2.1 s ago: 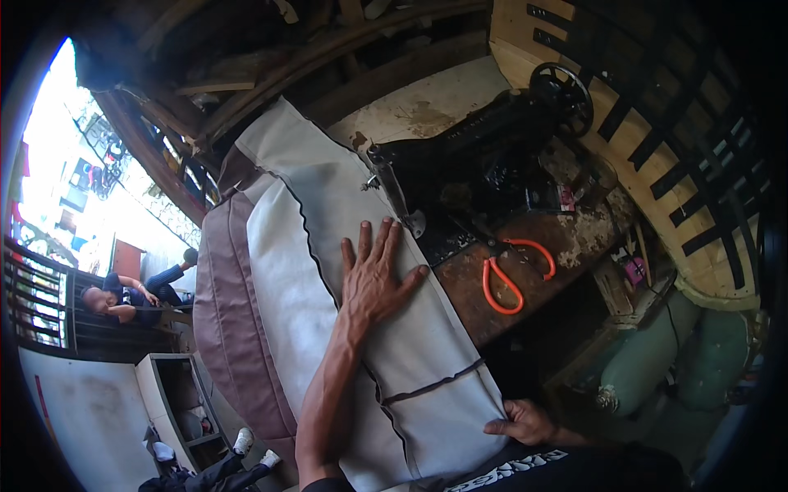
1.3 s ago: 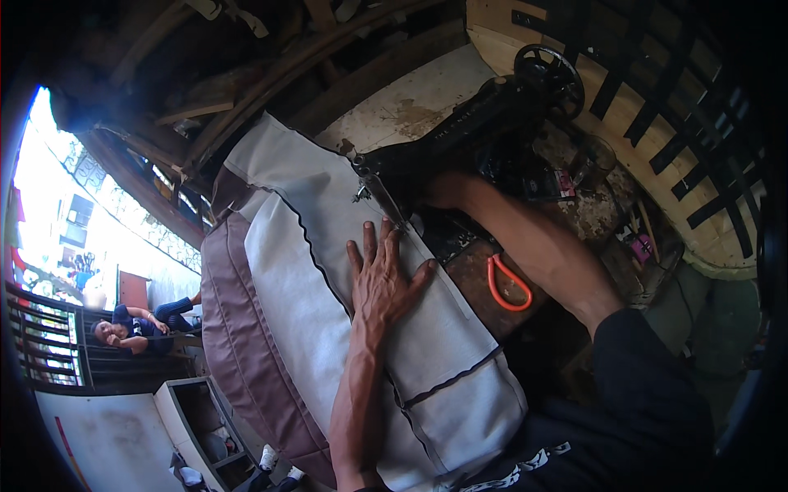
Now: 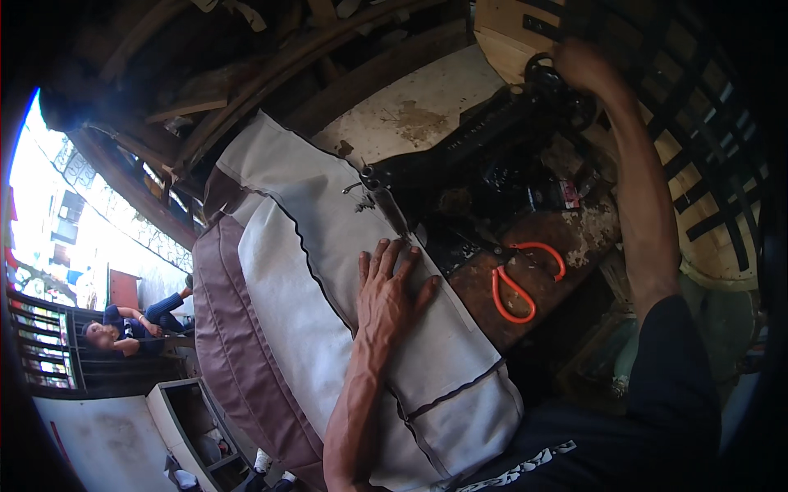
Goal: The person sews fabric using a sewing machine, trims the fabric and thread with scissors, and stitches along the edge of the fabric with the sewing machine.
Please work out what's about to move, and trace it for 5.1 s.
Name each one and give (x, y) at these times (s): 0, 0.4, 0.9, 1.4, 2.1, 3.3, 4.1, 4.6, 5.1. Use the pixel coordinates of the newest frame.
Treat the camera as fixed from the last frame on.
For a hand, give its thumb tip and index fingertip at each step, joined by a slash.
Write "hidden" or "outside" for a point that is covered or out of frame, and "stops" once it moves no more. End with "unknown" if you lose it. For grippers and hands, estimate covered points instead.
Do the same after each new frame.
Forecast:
grey and maroon fabric seat cover: (339, 314) (337, 306) (336, 305) (338, 297) (335, 283) (328, 269) (327, 353) (342, 335) (347, 347)
left hand: (431, 281)/(414, 250) (434, 283)/(419, 250) (434, 282)/(421, 250) (431, 285)/(426, 256) (430, 271)/(427, 253) (436, 274)/(433, 265) (241, 446)/(229, 446) (279, 456)/(288, 456) (267, 452)/(269, 449)
right hand: (541, 55)/(550, 59) (570, 139)/(568, 160) (364, 175)/(357, 155) (360, 197)/(374, 187) (354, 172)/(362, 164) (338, 147)/(343, 141) (475, 272)/(483, 272) (484, 429)/(490, 425) (504, 428)/(514, 424)

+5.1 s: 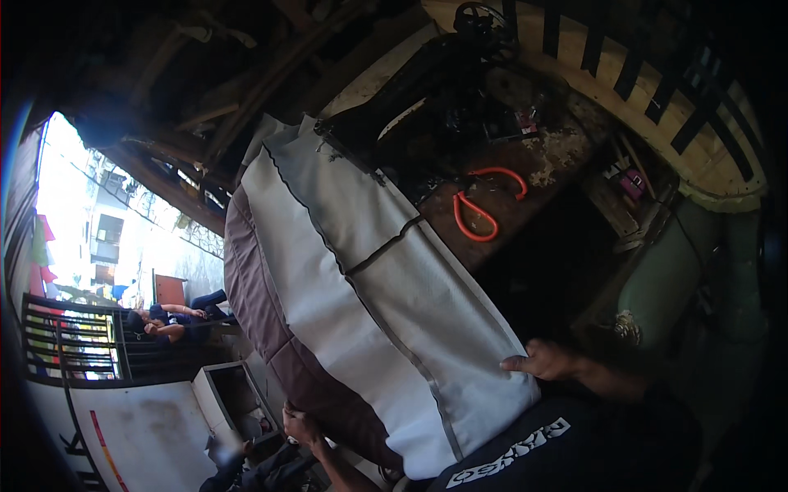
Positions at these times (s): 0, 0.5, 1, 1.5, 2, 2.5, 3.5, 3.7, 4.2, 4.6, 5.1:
grey and maroon fabric seat cover: (351, 295) (357, 291) (349, 278) (348, 282) (345, 278) (342, 260) (334, 235) (332, 235) (322, 236) (327, 229) (328, 232)
left hand: (283, 403)/(286, 404) (301, 313)/(295, 322) (398, 251)/(389, 228) (421, 262)/(417, 230) (429, 263)/(426, 229) (425, 263)/(421, 226) (412, 248)/(409, 210) (410, 245)/(410, 210) (403, 234)/(400, 200) (400, 231)/(399, 197) (398, 226)/(403, 199)
right hand: (497, 368)/(516, 370) (495, 337)/(510, 351) (491, 341)/(508, 355) (458, 256)/(457, 231) (365, 161)/(371, 153) (358, 154)/(357, 138) (342, 139)/(351, 132) (338, 138)/(348, 132) (334, 134)/(344, 129) stops

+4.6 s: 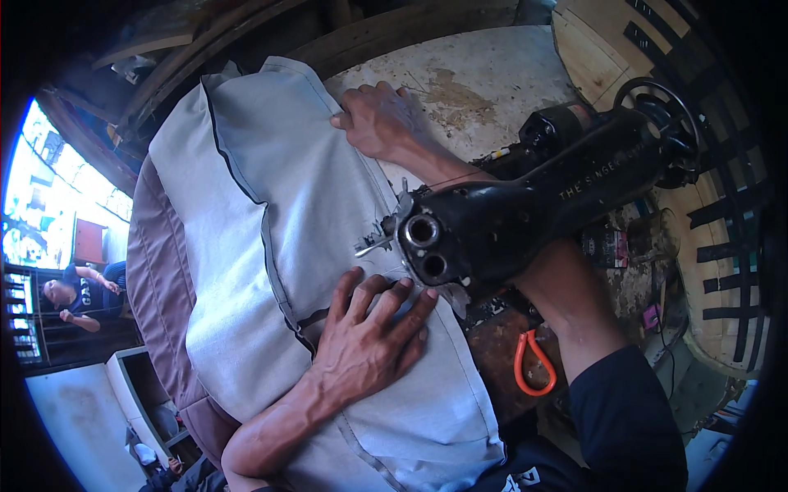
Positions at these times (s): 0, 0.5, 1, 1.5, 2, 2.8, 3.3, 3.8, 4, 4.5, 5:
grey and maroon fabric seat cover: (289, 277) (285, 282) (299, 321) (323, 377) (330, 413) (320, 395) (320, 395) (321, 400) (315, 404) (313, 407) (306, 385)
orange-handled scissors: (531, 347) (531, 347) (531, 347) (531, 347) (529, 315) (525, 303) (518, 289) (524, 250) (529, 253) (546, 250) (537, 243)
left hand: (417, 338)/(431, 292) (416, 330)/(435, 294) (412, 326)/(430, 288) (409, 325)/(429, 291) (451, 415)/(475, 387) (455, 418)/(479, 391) (455, 420)/(482, 394) (456, 418)/(481, 391) (453, 419)/(477, 392) (459, 414)/(480, 381) (452, 341)/(441, 296)
right hand: (335, 119)/(350, 112) (340, 119)/(353, 112) (662, 160)/(632, 139) (707, 203)/(700, 184) (538, 321)/(536, 272) (537, 314)/(510, 280) (530, 308)/(499, 279) (518, 278)/(502, 246) (436, 303)/(440, 280) (472, 247)/(480, 236) (451, 264)/(452, 251)

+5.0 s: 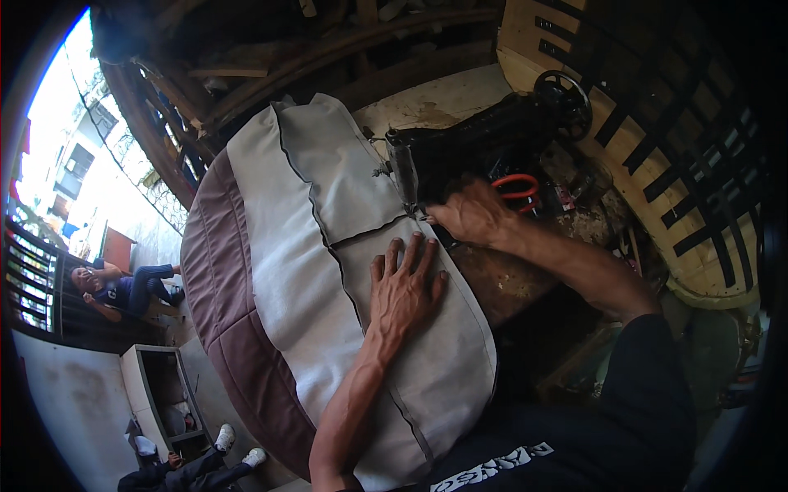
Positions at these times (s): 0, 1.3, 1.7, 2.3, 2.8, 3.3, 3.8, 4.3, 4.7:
grey and maroon fabric seat cover: (330, 289) (327, 282) (328, 282) (327, 280) (331, 280) (349, 277) (339, 287) stops
orange-handled scissors: (495, 199) (489, 194) (490, 191) (487, 190) (514, 199) (524, 216) (523, 238) (518, 236) (516, 240)
left hand: (441, 276)/(430, 239) (438, 278)/(430, 241) (439, 279)/(432, 239) (439, 279)/(432, 240) (410, 244)/(411, 220) (447, 303)/(454, 294) (479, 353)/(469, 309) stops
right hand: (435, 218)/(436, 211) (428, 225)/(438, 215) (429, 225)/(440, 216) (426, 227)/(435, 218) (449, 214)/(457, 207) (453, 210)/(459, 209) (459, 276)/(475, 265) (455, 276)/(473, 264) (453, 283)/(473, 273)

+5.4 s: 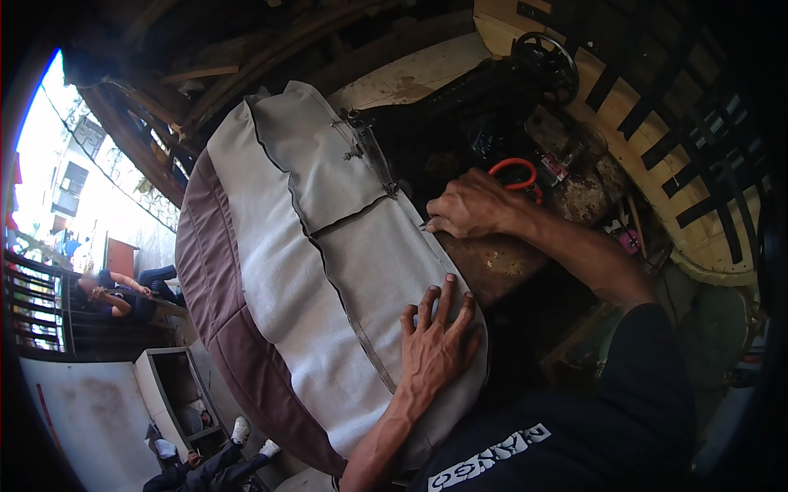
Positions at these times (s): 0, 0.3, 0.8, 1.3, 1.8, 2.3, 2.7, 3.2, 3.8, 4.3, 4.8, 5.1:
grey and maroon fabric seat cover: (320, 273) (321, 270) (319, 272) (318, 277) (318, 278) (319, 279) (316, 282) (302, 305) (302, 295) (305, 289) (299, 299) (296, 316)
orange-handled scissors: (496, 188) (493, 185) (488, 186) (486, 167) (477, 184) stops
left hand: (474, 334)/(470, 296) (473, 335)/(471, 296) (473, 335)/(471, 297) (472, 334)/(469, 295) (472, 332)/(469, 294) (473, 330)/(469, 293) (469, 333)/(465, 295) (477, 333)/(461, 301) (387, 261)/(386, 259) (388, 266)/(392, 264) (390, 260)/(388, 256) (414, 262)/(410, 256)
right hand: (429, 228)/(446, 216) (430, 229)/(445, 217) (423, 229)/(437, 220) (427, 213)/(420, 189) (411, 226)/(413, 220) (411, 241)/(411, 234) (516, 295)/(521, 290) (432, 264)/(451, 246) (412, 280)/(403, 267) (408, 238)/(402, 227) (439, 298)/(440, 298) (455, 316)/(468, 314)

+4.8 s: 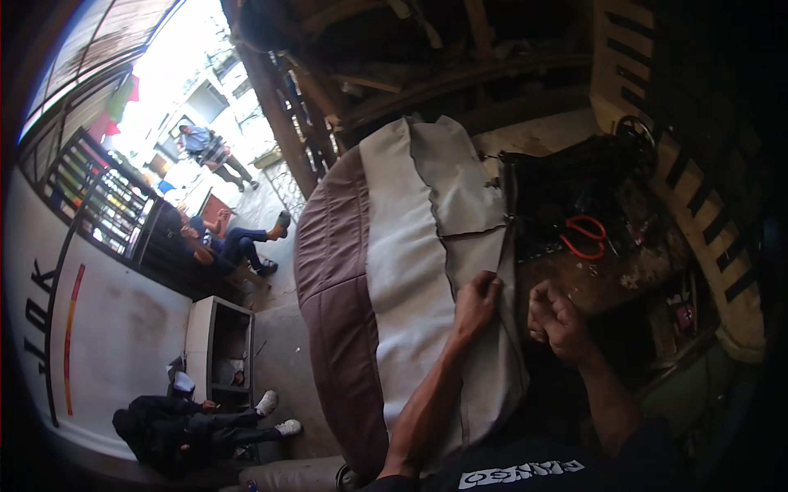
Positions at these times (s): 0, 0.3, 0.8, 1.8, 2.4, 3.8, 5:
grey and maroon fabric seat cover: (409, 289) (405, 298) (424, 287) (448, 294) (451, 296) stops
left hand: (495, 279)/(492, 278) (512, 288)/(509, 283) (493, 275)/(488, 271) (532, 322)/(541, 309) (528, 326)/(543, 313) (558, 414)/(559, 403) (518, 397)/(519, 388)
right hand: (530, 311)/(530, 311) (534, 336)/(544, 339) (534, 384)/(545, 360) (535, 397)/(527, 412) (533, 398)/(525, 411) (532, 402)/(525, 400) (531, 387)/(530, 381)

